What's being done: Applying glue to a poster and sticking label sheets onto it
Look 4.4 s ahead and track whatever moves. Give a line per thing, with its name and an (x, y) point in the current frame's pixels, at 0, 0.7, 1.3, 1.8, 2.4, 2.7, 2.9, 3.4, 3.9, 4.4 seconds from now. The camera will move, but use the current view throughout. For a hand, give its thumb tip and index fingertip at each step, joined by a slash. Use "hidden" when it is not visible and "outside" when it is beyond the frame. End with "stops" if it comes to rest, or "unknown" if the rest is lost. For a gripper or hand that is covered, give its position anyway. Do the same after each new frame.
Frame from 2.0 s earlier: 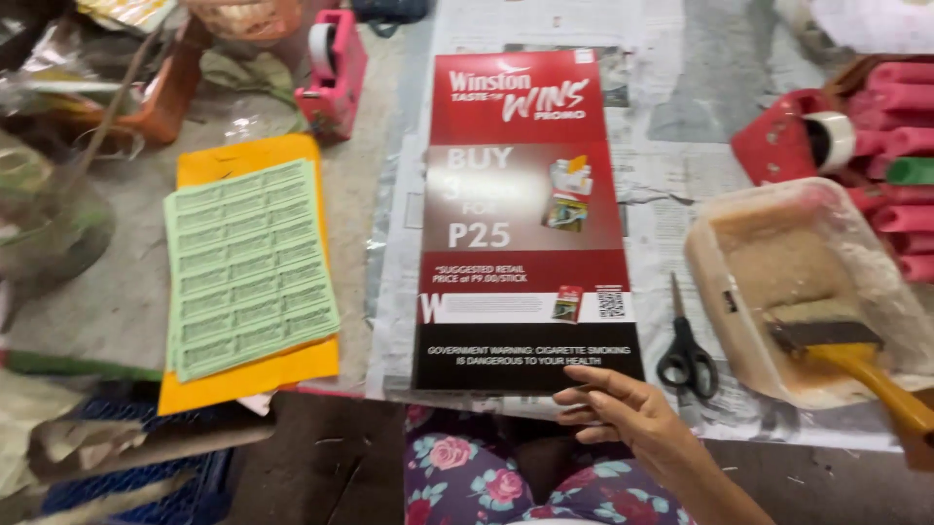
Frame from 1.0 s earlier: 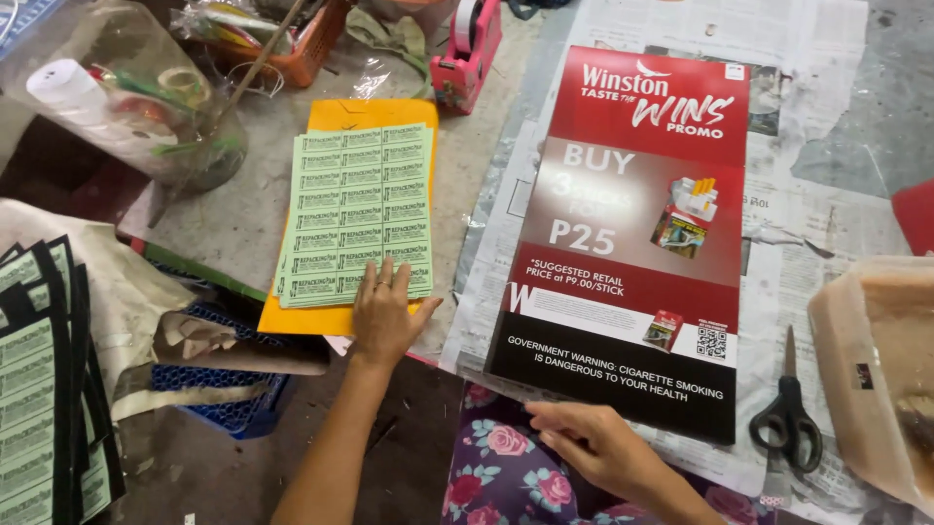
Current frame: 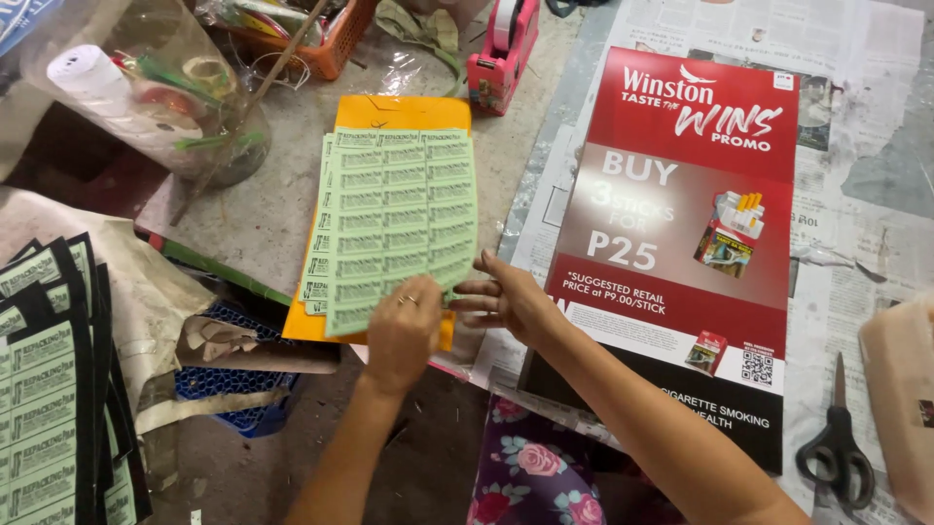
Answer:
green label sheets: (401, 230) (451, 349) (514, 235) (590, 272) (610, 254) (640, 279) (597, 269) (588, 315) (601, 322) (602, 254)
black scissors: (838, 437) (838, 437) (838, 437) (838, 437) (838, 437) (838, 437) (838, 437) (834, 435) (831, 426) (729, 505)
left hand: (436, 301)/(437, 288) (371, 361)/(359, 367) (444, 284)/(425, 237) (526, 288)/(516, 264) (538, 281)/(531, 261) (538, 273)/(540, 264) (540, 281)/(532, 297) (535, 321)/(524, 327) (547, 343)/(541, 330) (543, 293)/(538, 283)
right hand: (481, 256)/(469, 266) (539, 353)/(515, 344) (620, 238)/(620, 208) (651, 278)/(654, 239) (673, 254)/(674, 242) (733, 228)/(728, 223) (848, 325)/(842, 298) (800, 459)/(837, 432) (825, 456)/(836, 415) outside/(709, 505)

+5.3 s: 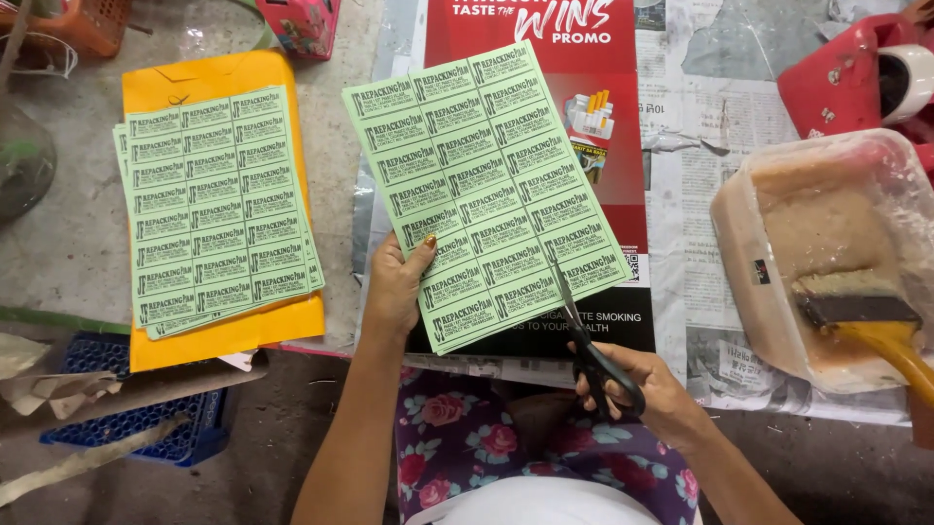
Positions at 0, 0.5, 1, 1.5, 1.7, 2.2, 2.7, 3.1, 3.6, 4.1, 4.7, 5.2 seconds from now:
green label sheets: (486, 197) (484, 204) (488, 225) (492, 241) (492, 245) (507, 257) (505, 262) (512, 264) stops
black scissors: (584, 343) (581, 353) (579, 358) (584, 368) (580, 369) (584, 338) (583, 346) (587, 318) (583, 321) (582, 302) (583, 268) (582, 265)
left hand: (436, 244)/(428, 220) (435, 252)/(431, 232) (443, 270)/(440, 257) (455, 284)/(453, 267) (453, 287)/(452, 272) (467, 296)/(467, 275) (465, 299)/(465, 279) (473, 299)/(472, 276) (472, 299)/(471, 277) (476, 298)/(477, 277) (482, 291)/(485, 280) (486, 291)/(488, 287)
right hand: (605, 384)/(574, 347) (595, 401)/(574, 356) (590, 393)/(569, 361) (585, 394)/(570, 362) (581, 394)/(565, 362) (589, 366)/(562, 345) (579, 368)/(560, 351) (590, 336)/(550, 325) (581, 340)/(567, 348) (580, 318)/(556, 325) (575, 288)/(546, 280) (570, 276)/(565, 288)

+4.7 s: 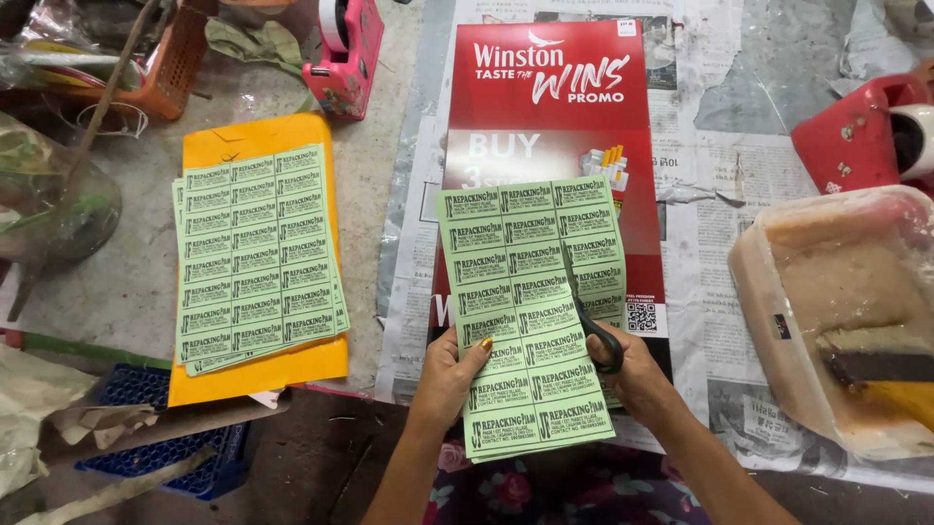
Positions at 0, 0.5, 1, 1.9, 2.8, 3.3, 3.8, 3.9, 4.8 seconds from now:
green label sheets: (525, 315) (523, 319) (523, 320) (531, 324) (531, 319) (481, 323) (531, 314) (547, 318) (561, 323)
narrow green label strip: hidden hidden hidden (597, 296) (597, 296) (597, 296) (597, 296) (602, 293) (655, 265)
black scissors: (588, 321) (589, 315) (588, 311) (581, 267) (572, 247) (683, 301) (716, 345) stops
left hand: (493, 339)/(496, 327) (497, 339)/(499, 335) (499, 337)/(500, 334) (503, 343)/(510, 325) (501, 331)/(509, 316) (459, 345)/(463, 330) (515, 335)/(513, 325) (531, 340)/(529, 330) (539, 340)/(537, 328)
right hand: (583, 338)/(557, 327) (580, 324)/(576, 335) (581, 313)/(585, 338) (582, 278)/(569, 283) (570, 257)/(560, 266) (683, 337)/(684, 293) (644, 366)/(647, 326) (639, 361)/(642, 324) (665, 278)/(662, 265)

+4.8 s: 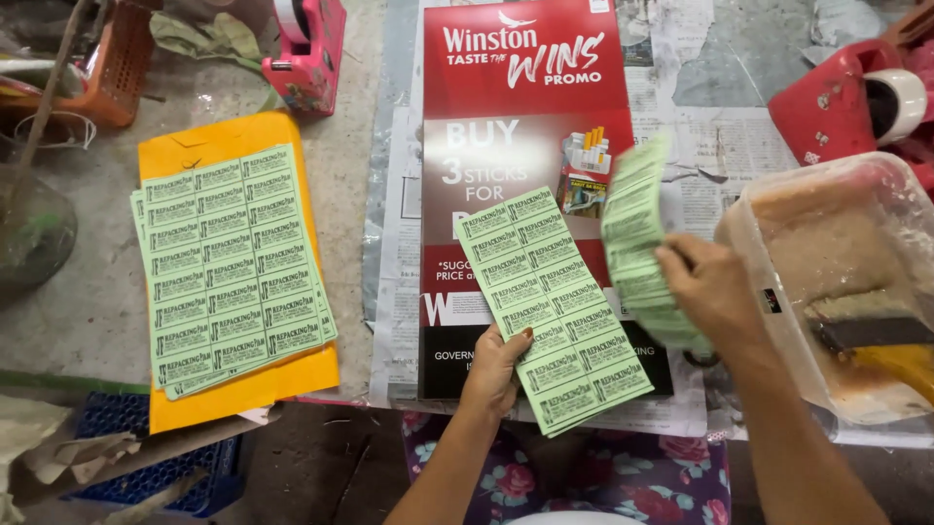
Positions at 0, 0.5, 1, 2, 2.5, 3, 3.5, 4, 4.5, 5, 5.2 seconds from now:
green label sheets: (552, 309) (536, 304) (550, 200) (711, 86) stops
narrow green label strip: (645, 245) (572, 304) (608, 182) (716, 97) stops
yellow-handled glue brush: (883, 350) (883, 350) (883, 350) (883, 350) (909, 339) outside outside (858, 192) outside (917, 273) outside
left hand: (533, 330)/(529, 317) (550, 329)/(544, 315) (574, 265)/(552, 234) (445, 296)/(424, 260) (431, 300)/(425, 264) stops
right hand: (655, 257)/(651, 245) (599, 310)/(592, 298) (616, 201)/(618, 190) (875, 287)/(887, 226) outside outside outside (918, 202)/(930, 218) outside outside/(931, 295) outside

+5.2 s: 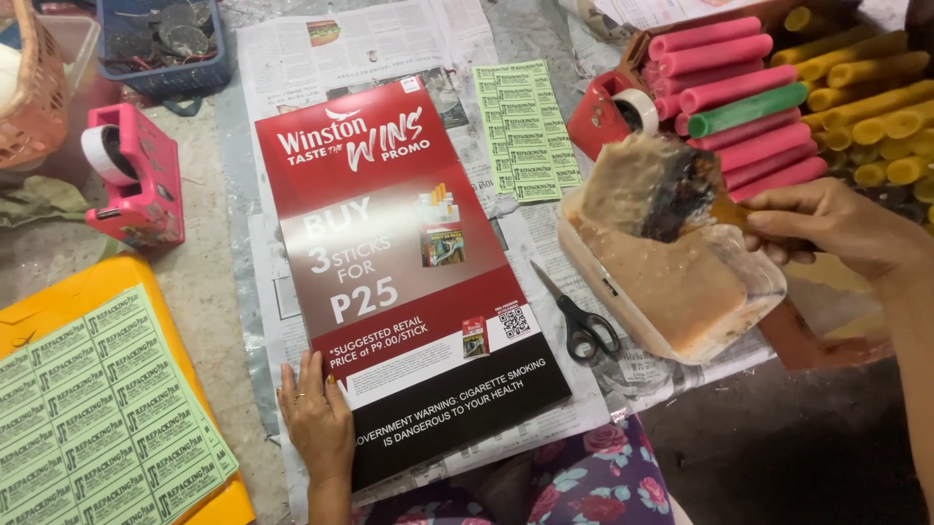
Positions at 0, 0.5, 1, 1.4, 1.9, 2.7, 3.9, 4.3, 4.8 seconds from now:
yellow-handled glue brush: (703, 201) (383, 151) (344, 169) (313, 201) (274, 148) (269, 172) (400, 101) (476, 245) (400, 172)
left hand: (331, 384)/(315, 353) (362, 384)/(348, 350) (363, 385)/(343, 351) (360, 383)/(339, 351) (363, 383)/(299, 355) (359, 382)/(306, 352) (354, 382)/(316, 354) (356, 383)/(324, 358) (409, 459)/(383, 424)
right hand: (747, 222)/(734, 237) (419, 158)/(422, 154) (382, 162)/(394, 173) (352, 195)/(368, 202) (309, 158)/(323, 172) (313, 187)/(322, 181) (435, 119)/(438, 120) (540, 267)/(505, 242) (433, 205)/(433, 196)

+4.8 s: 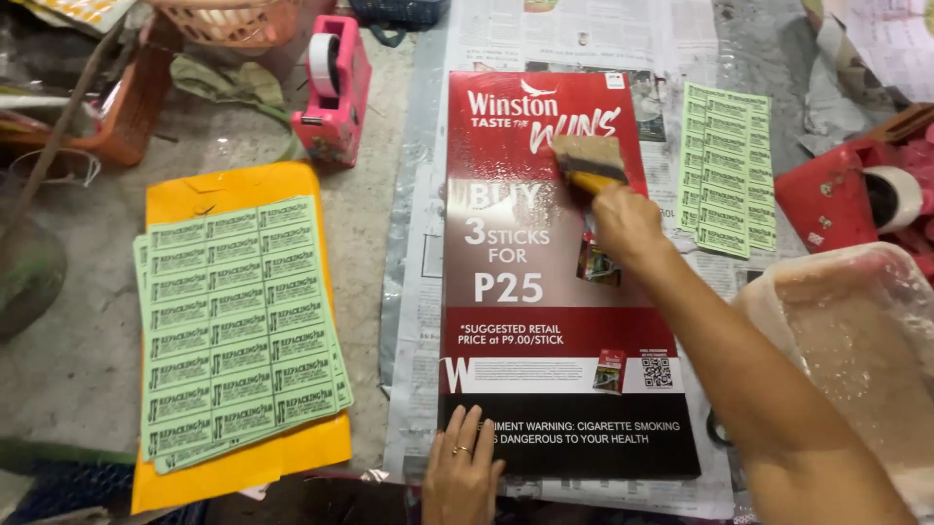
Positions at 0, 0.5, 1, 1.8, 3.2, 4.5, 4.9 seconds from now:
yellow-handled glue brush: (593, 174) (519, 307) (501, 345) (671, 406) (536, 309) (722, 383) (615, 362)
left hand: (502, 464)/(491, 421) (507, 481)/(491, 424) (501, 471)/(484, 439) (484, 467)/(477, 446) (459, 471)/(448, 447) stops
right hand: (612, 219)/(612, 208) (567, 336)/(551, 309) (569, 369)/(533, 337) (740, 445)/(699, 400) (566, 339)/(574, 345) (762, 399)/(776, 400) (659, 388)/(662, 391)

